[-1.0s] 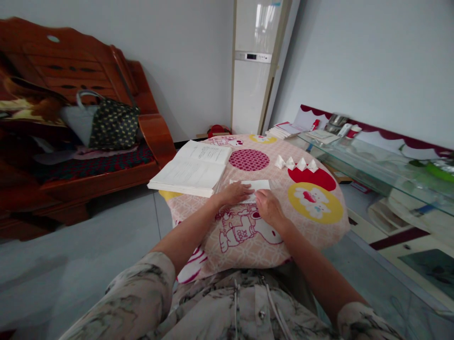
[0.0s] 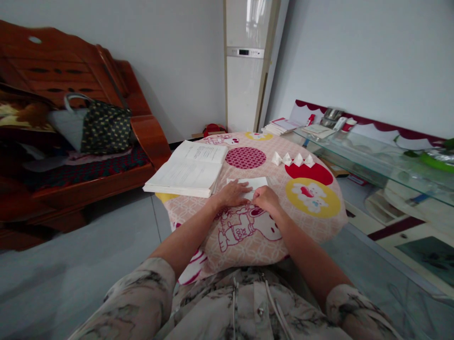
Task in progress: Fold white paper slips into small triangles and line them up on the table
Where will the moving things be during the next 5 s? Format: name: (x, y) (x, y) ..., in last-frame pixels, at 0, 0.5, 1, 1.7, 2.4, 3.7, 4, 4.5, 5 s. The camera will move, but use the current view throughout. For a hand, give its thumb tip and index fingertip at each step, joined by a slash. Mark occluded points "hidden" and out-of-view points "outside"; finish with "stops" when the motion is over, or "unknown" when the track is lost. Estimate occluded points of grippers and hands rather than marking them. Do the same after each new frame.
white printed paper sheet: (253, 185) (254, 189) (252, 184) (245, 187) (243, 190) (247, 185) (252, 183) stops
left hand: (248, 202)/(251, 190) (249, 202)/(251, 190) (246, 200)/(251, 191) (243, 208)/(244, 211) (226, 203)/(227, 206) (245, 197)/(243, 201) (237, 193)/(238, 194) (249, 194)/(249, 190) (241, 188)/(243, 191)
right hand: (255, 202)/(254, 201) (277, 199)/(274, 200) (252, 199)/(250, 199) (252, 195)/(249, 190) (253, 195)/(249, 190) (261, 196)/(259, 200) (268, 192)/(265, 194) (268, 191)/(264, 194) (280, 186)/(275, 183)

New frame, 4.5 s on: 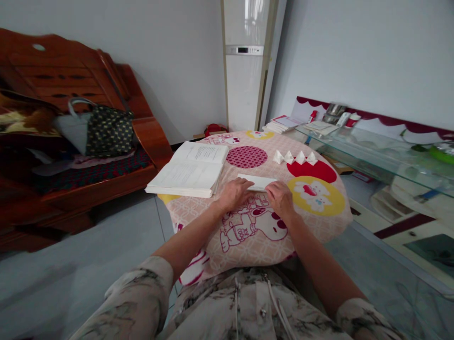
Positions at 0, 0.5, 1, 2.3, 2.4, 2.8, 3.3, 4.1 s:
white printed paper sheet: (258, 182) (257, 182) (251, 169) (246, 183) (246, 183) (246, 183) (250, 186) (260, 192)
left hand: (250, 193)/(250, 189) (242, 187)/(244, 191) (239, 178)/(239, 183) (262, 195)/(255, 193) (261, 194)/(254, 193) (260, 194)/(253, 196) (253, 193)/(252, 196) (247, 158)/(254, 157)
right hand: (269, 190)/(265, 194) (282, 185)/(276, 182) (278, 182)/(282, 170) (262, 192)/(259, 182) (262, 192)/(259, 181) (263, 192)/(261, 179) (264, 190)/(263, 181) (270, 178)/(266, 173)

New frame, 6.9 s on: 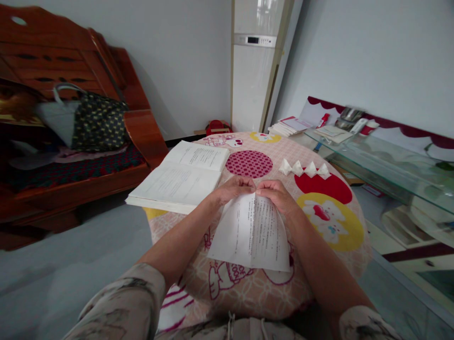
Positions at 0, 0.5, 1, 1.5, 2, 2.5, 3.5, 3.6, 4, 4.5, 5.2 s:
white printed paper sheet: (251, 230) (251, 230) (252, 230) (262, 214) (263, 213) (264, 214) (265, 213) stops
left hand: (256, 192)/(253, 193) (256, 193)/(253, 193) (256, 193)/(252, 194) (250, 195)/(256, 189) (255, 202)/(256, 190) stops

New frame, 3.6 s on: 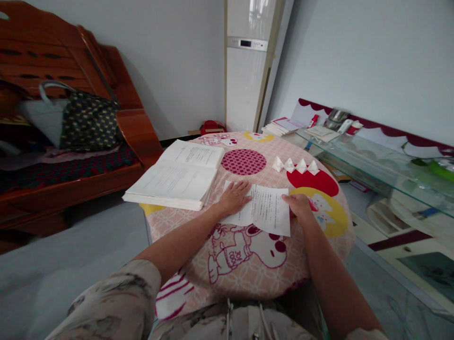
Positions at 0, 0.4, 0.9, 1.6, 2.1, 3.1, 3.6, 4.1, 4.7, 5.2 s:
white printed paper sheet: (260, 208) (260, 208) (261, 208) (262, 209) (264, 207) (265, 207) (266, 209) (269, 208) (275, 209) (277, 206)
right hand: (283, 197)/(287, 205) (285, 200)/(288, 205) (283, 203)/(287, 210) (284, 204)/(288, 211) (286, 211)/(286, 214) (286, 217)/(288, 219) (285, 218)/(288, 219) (287, 219)/(290, 219) (288, 222)/(290, 220) (290, 223)/(293, 222)

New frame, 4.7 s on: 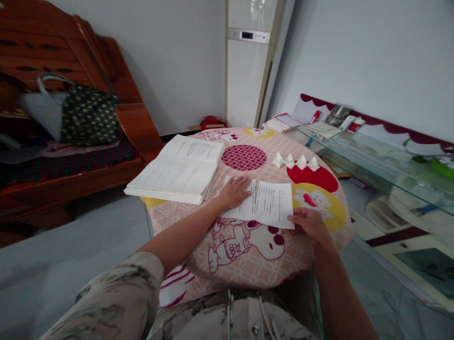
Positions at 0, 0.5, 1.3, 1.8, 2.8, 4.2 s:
white printed paper sheet: (274, 204) (276, 202) (277, 201) (287, 202) (277, 193) (276, 194)
white printed paper slip: (240, 204) (240, 204) (240, 204) (241, 204) (239, 198) (220, 163)
left hand: (250, 192)/(250, 181) (250, 192)/(250, 181) (250, 192)/(250, 180) (249, 190)/(249, 179) (231, 185)/(225, 172) (205, 147)/(203, 140)
right hand: (287, 217)/(289, 215) (288, 218)/(292, 217) (291, 218)/(293, 218) (298, 218)/(302, 217) (294, 195)/(292, 196) (293, 196)/(292, 198)

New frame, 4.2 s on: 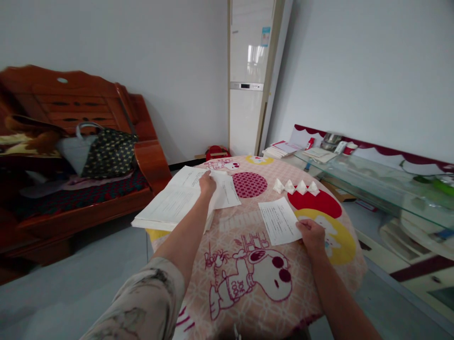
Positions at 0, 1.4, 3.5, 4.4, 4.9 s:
white printed paper sheet: (280, 221) (258, 209) (261, 220) stops
left hand: (210, 177)/(208, 170) (250, 201)/(252, 202) unknown
right hand: (297, 222)/(297, 224) (276, 212)/(276, 211) (276, 223)/(277, 229) (273, 217)/(276, 221) (272, 216)/(276, 221)

